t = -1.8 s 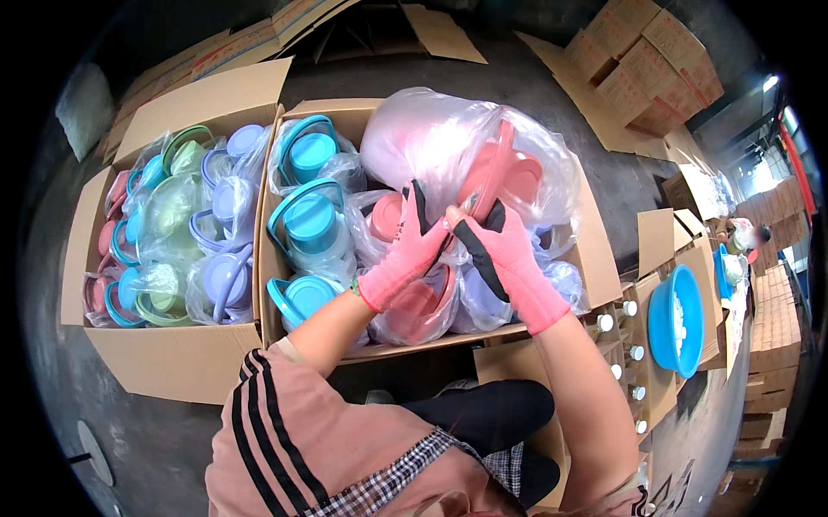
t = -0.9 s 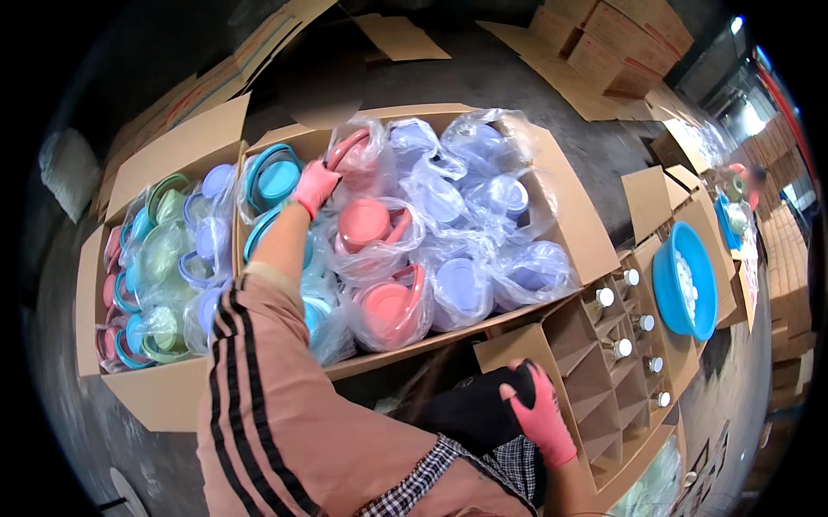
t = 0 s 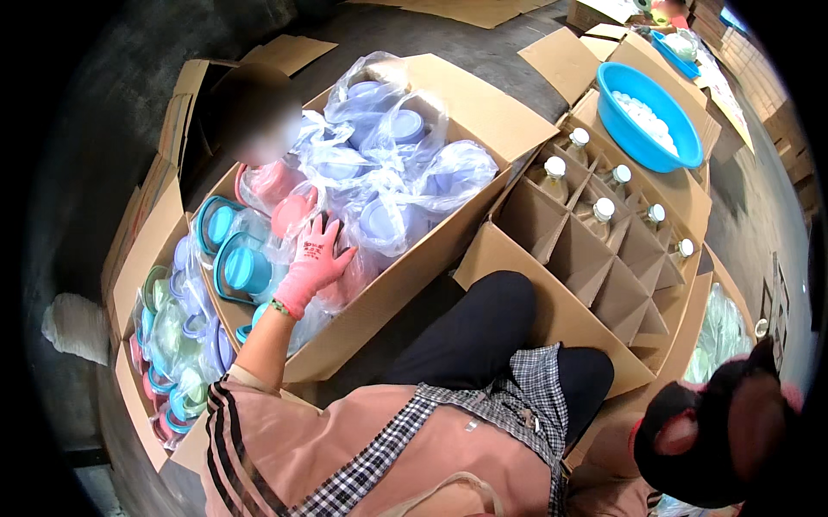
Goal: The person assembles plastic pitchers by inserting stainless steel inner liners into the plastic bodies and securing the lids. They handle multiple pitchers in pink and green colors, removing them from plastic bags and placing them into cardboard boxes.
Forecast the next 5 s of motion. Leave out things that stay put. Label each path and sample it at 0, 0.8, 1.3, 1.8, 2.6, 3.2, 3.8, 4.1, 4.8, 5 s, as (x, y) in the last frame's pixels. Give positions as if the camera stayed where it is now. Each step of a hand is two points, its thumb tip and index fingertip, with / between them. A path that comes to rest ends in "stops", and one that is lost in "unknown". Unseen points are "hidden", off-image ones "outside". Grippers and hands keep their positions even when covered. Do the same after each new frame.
pink pitcher in plastic bag: (296, 213) (309, 229) (291, 225) (287, 217) (293, 215) (289, 229) hidden hidden (306, 207) (300, 218)
pink pitcher in plastic bag: (347, 275) (347, 275) (347, 275) (347, 275) (347, 275) (344, 267) (268, 234) (297, 245) (328, 265) (328, 265)
left hand: (351, 251)/(338, 219) (305, 200)/(289, 182) (271, 212)/(276, 222) (249, 203)/(252, 204) (264, 210)/(273, 204) (366, 275)/(353, 239) (198, 168)/(201, 147) (266, 223)/(274, 210) (314, 194)/(294, 172) (307, 222)/(292, 207)

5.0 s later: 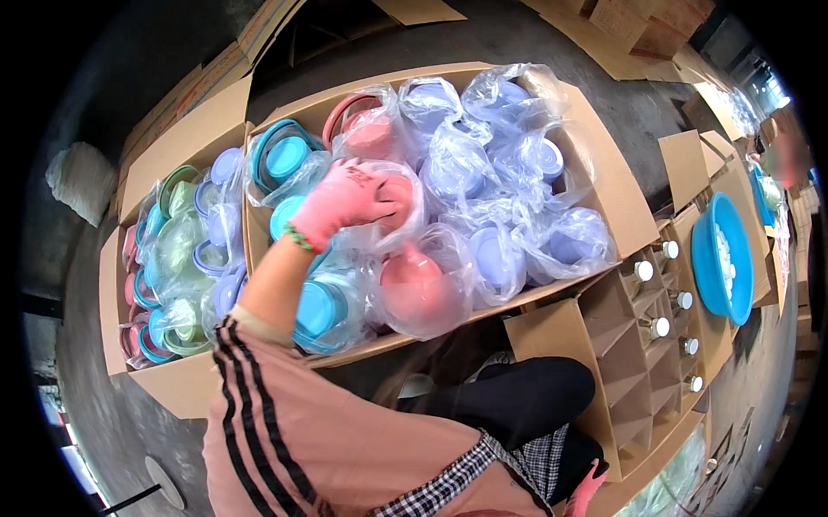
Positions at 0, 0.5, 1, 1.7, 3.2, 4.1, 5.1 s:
pink pitcher in plastic bag: (366, 131) (367, 125) (359, 105) (367, 135) stops
left hand: (395, 212)/(379, 183) (353, 139)/(322, 120) (324, 68)/(321, 72) (328, 115)/(326, 103) (473, 243)/(474, 214) (519, 417)/(548, 411) (518, 443)/(541, 436)
right hand: (595, 460)/(605, 462) (598, 454)/(608, 457) (594, 452)/(604, 456) (596, 452)/(603, 454) (559, 459)/(583, 457) outside outside

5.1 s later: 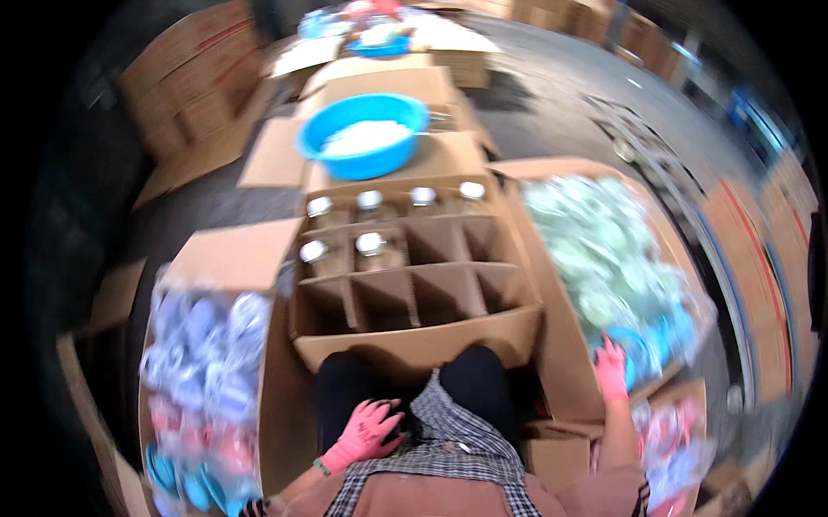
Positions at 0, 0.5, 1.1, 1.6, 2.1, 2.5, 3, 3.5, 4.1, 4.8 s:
green pitcher body: (599, 308) (599, 308) (599, 308) (599, 308) (599, 308) (599, 308) (599, 308) (598, 309) (677, 332) (424, 412)
clear plastic bag: (600, 319) (600, 319) (600, 319) (600, 319) (600, 319) (600, 319) (600, 319) (607, 321) (711, 305) (394, 383)
left hand: (400, 437)/(400, 416) (417, 435)/(414, 415) (414, 433)/(408, 415) (413, 434)/(409, 414) (407, 435)/(406, 416) (400, 433)/(400, 413) (397, 432)/(397, 413) (395, 432)/(393, 413) (399, 423)/(400, 397) (406, 436)/(390, 386)
right hand: (595, 357)/(598, 353) (606, 351)/(610, 350) (606, 346)/(611, 341) (598, 351)/(608, 349) (601, 347)/(603, 354) (605, 346)/(603, 351) (619, 317)/(641, 311) (610, 325)/(617, 322) (758, 170)/(734, 166) (111, 92)/(127, 285)

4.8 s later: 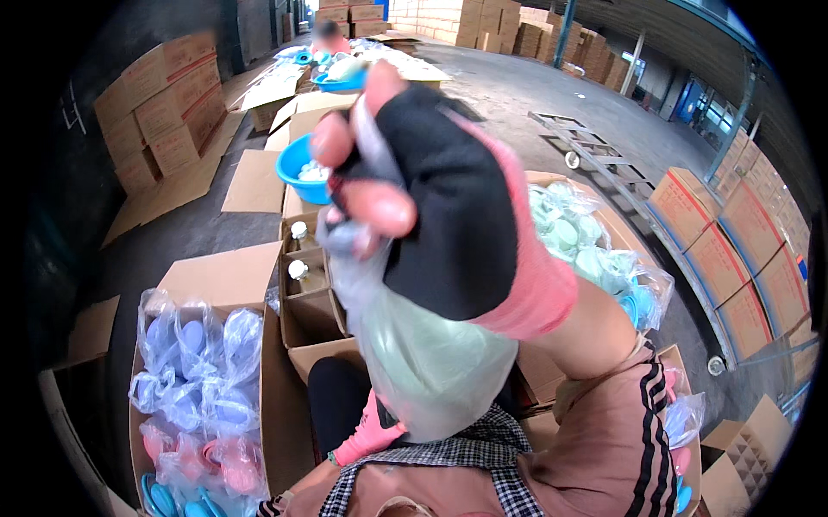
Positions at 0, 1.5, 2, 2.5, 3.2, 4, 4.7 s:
green pitcher body: (433, 355) (453, 383) (471, 384) (462, 365) (475, 368) (442, 252) (395, 348)
clear plastic bag: (408, 330) (388, 404) (398, 405) (385, 401) (393, 384) (388, 402) (351, 400)
round green cap with black center: hidden hidden hidden hidden hidden (453, 144) (372, 289)
left hand: (407, 420)/(385, 377) (406, 338)/(423, 325) (445, 352)/(457, 344) (449, 343)/(457, 342) (406, 399)/(389, 365) (371, 440)/(370, 423) (355, 428)/(338, 412)
right hand: (388, 70)/(334, 149) (481, 341)/(460, 342) (602, 347)/(601, 280) (545, 346)/(531, 273) (526, 336)/(533, 286) (450, 349)/(460, 322) (399, 427)/(398, 404)

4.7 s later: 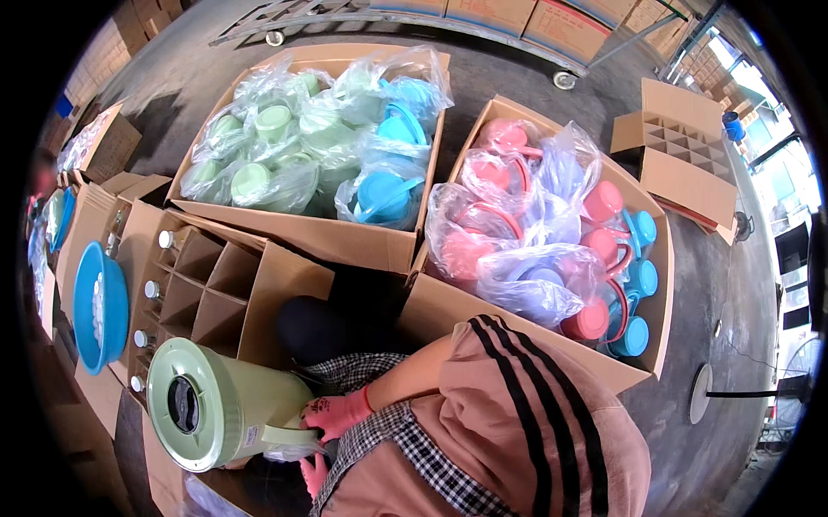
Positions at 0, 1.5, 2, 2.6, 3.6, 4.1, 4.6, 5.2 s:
green pitcher body: (246, 407) (283, 372) (283, 398) (281, 438) (278, 382) (278, 382) (278, 382) (280, 400)
clear plastic bag: (292, 448) (323, 449) stops
round green cap with black center: (184, 403) (207, 377) (198, 401) (165, 458) (176, 433) (175, 424) (191, 487) (171, 471)
shiny steel inner liner: (176, 378) (176, 378) (176, 378) (176, 378) (179, 367) (173, 371) (109, 360) (161, 375)
left hand: (323, 454)/(305, 455) (227, 409)/(192, 412) (194, 439)/(174, 434) (212, 476)/(181, 471) (200, 443)/(194, 443) (199, 442)/(191, 435) (170, 455)/(162, 437) (157, 459)/(160, 433)
right hand: (322, 448)/(302, 431) (196, 315)/(198, 338) (192, 334)/(192, 345) (142, 457)/(108, 385) (179, 373)/(167, 358) (171, 375)/(160, 362) (107, 258)/(114, 255) (154, 341)/(152, 324)

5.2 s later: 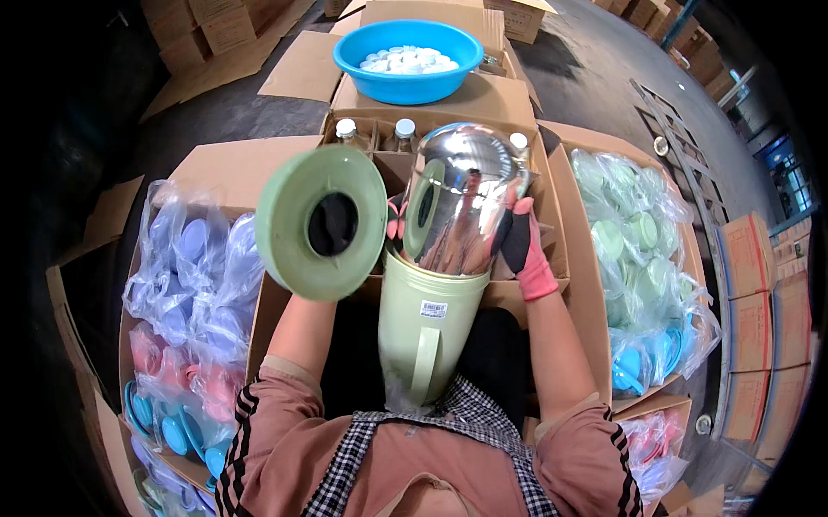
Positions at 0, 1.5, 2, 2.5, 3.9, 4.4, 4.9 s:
green pitcher body: (427, 330) (418, 335) (415, 359) (412, 355) (411, 342) (437, 346) (447, 353)
round green cap with black center: (325, 222) (436, 252) (438, 275) (438, 276) (419, 278) (441, 308) (452, 328)
left hand: (338, 199)/(383, 205) (389, 255)/(393, 228) (395, 321)/(397, 261) (404, 327)/(405, 279) (372, 247)/(383, 245) (397, 257)/(423, 263) (426, 279)/(444, 288)
right hand: (510, 201)/(502, 179) (491, 229)/(464, 231) (469, 332)/(482, 278) (464, 330)/(475, 288) (475, 260)/(458, 260) (480, 299)/(484, 276) (450, 330)/(460, 324)

